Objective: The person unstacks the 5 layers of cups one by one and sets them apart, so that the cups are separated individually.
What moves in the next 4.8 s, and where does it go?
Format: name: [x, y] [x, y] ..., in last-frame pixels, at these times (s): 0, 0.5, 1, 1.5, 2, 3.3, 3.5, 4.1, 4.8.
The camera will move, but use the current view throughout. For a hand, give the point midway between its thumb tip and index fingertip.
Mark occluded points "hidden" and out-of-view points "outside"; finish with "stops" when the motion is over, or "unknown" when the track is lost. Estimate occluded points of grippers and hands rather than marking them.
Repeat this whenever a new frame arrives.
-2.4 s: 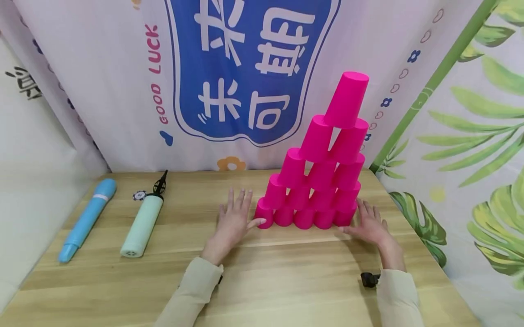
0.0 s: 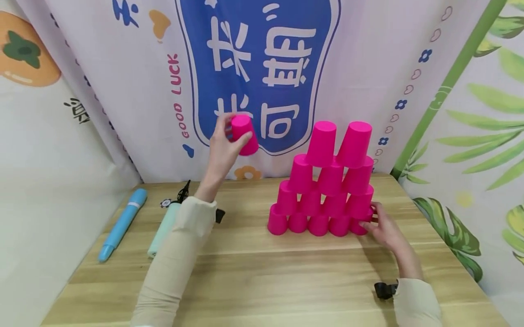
pink plastic cup: [244, 134] [240, 177] [243, 182] [242, 184] [238, 185] [223, 179] stops
pink plastic cup: [322, 144] [322, 144] [322, 144] [322, 144] [322, 144] [324, 143] [323, 142] [298, 132] [271, 136]
left hand: [238, 125] [232, 171] [236, 175] [235, 176] [231, 169] [316, 135] [314, 134] [288, 126] [259, 132]

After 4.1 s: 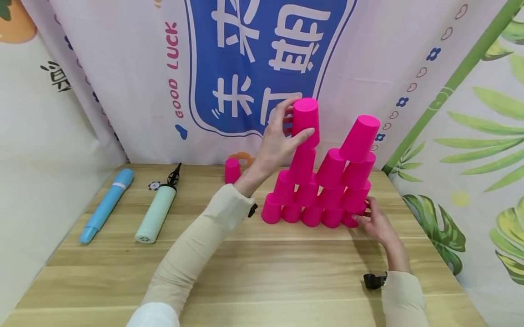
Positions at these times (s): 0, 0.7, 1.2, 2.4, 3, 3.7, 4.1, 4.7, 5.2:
pink plastic cup: [305, 123] [276, 125] [246, 130] [230, 176] [230, 184] [233, 185] [235, 186] stops
left hand: [298, 116] [267, 120] [238, 126] [221, 171] [222, 176] [225, 178] [227, 178] [319, 122] [352, 131]

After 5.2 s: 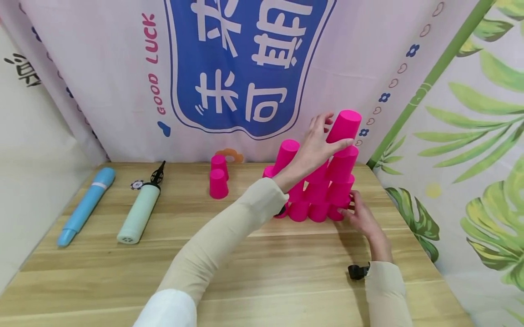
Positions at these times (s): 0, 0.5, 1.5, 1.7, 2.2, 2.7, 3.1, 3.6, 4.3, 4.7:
pink plastic cup: [344, 133] [343, 130] [289, 117] [276, 116] [252, 126] [224, 137] [201, 144] [193, 157] [199, 165] [200, 166]
left hand: [335, 127] [336, 126] [282, 113] [270, 113] [245, 122] [216, 134] [194, 140] [184, 153] [191, 162] [191, 163]

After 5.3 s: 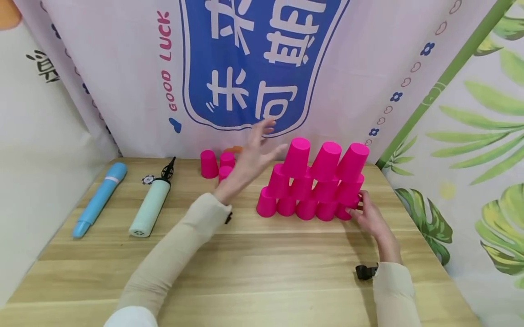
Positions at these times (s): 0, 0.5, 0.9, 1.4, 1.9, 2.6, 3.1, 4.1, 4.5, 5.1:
pink plastic cup: [296, 157] [299, 157] [273, 148] [209, 147] [192, 163] [192, 174] [192, 176] [197, 172] stops
pink plastic cup: [326, 162] [326, 162] [326, 162] [326, 162] [326, 162] [326, 162] [326, 162] [326, 160] [325, 161] [302, 147]
left hand: [268, 133] [295, 147] [266, 138] [203, 138] [184, 154] [185, 166] [184, 168] [320, 151] [321, 154] [298, 143]

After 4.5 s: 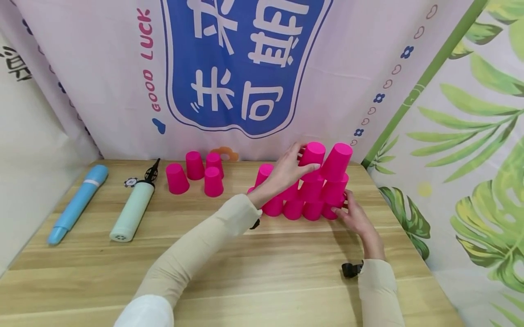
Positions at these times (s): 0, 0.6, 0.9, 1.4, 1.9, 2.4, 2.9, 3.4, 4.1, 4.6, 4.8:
pink plastic cup: [311, 161] [288, 147] [270, 146] [245, 147] [222, 160] [204, 166] [191, 177] [189, 184] [190, 186] stops
left hand: [307, 155] [283, 143] [264, 142] [238, 142] [213, 156] [195, 162] [182, 171] [180, 178] [181, 181] stops

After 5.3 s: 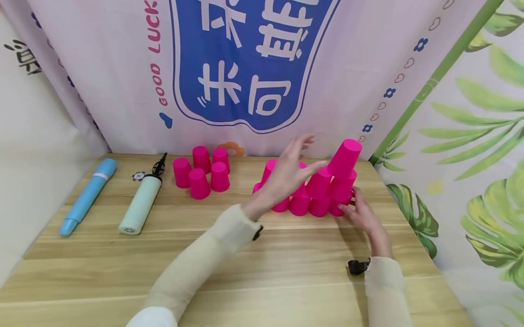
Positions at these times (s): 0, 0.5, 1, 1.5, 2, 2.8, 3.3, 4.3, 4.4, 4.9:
pink plastic cup: [345, 158] [346, 157] [345, 156] [326, 148] [292, 143] [240, 154] [219, 169] [220, 192] stops
left hand: [310, 150] [341, 149] [342, 151] [325, 144] [290, 138] [234, 151] [212, 167] [213, 185] stops

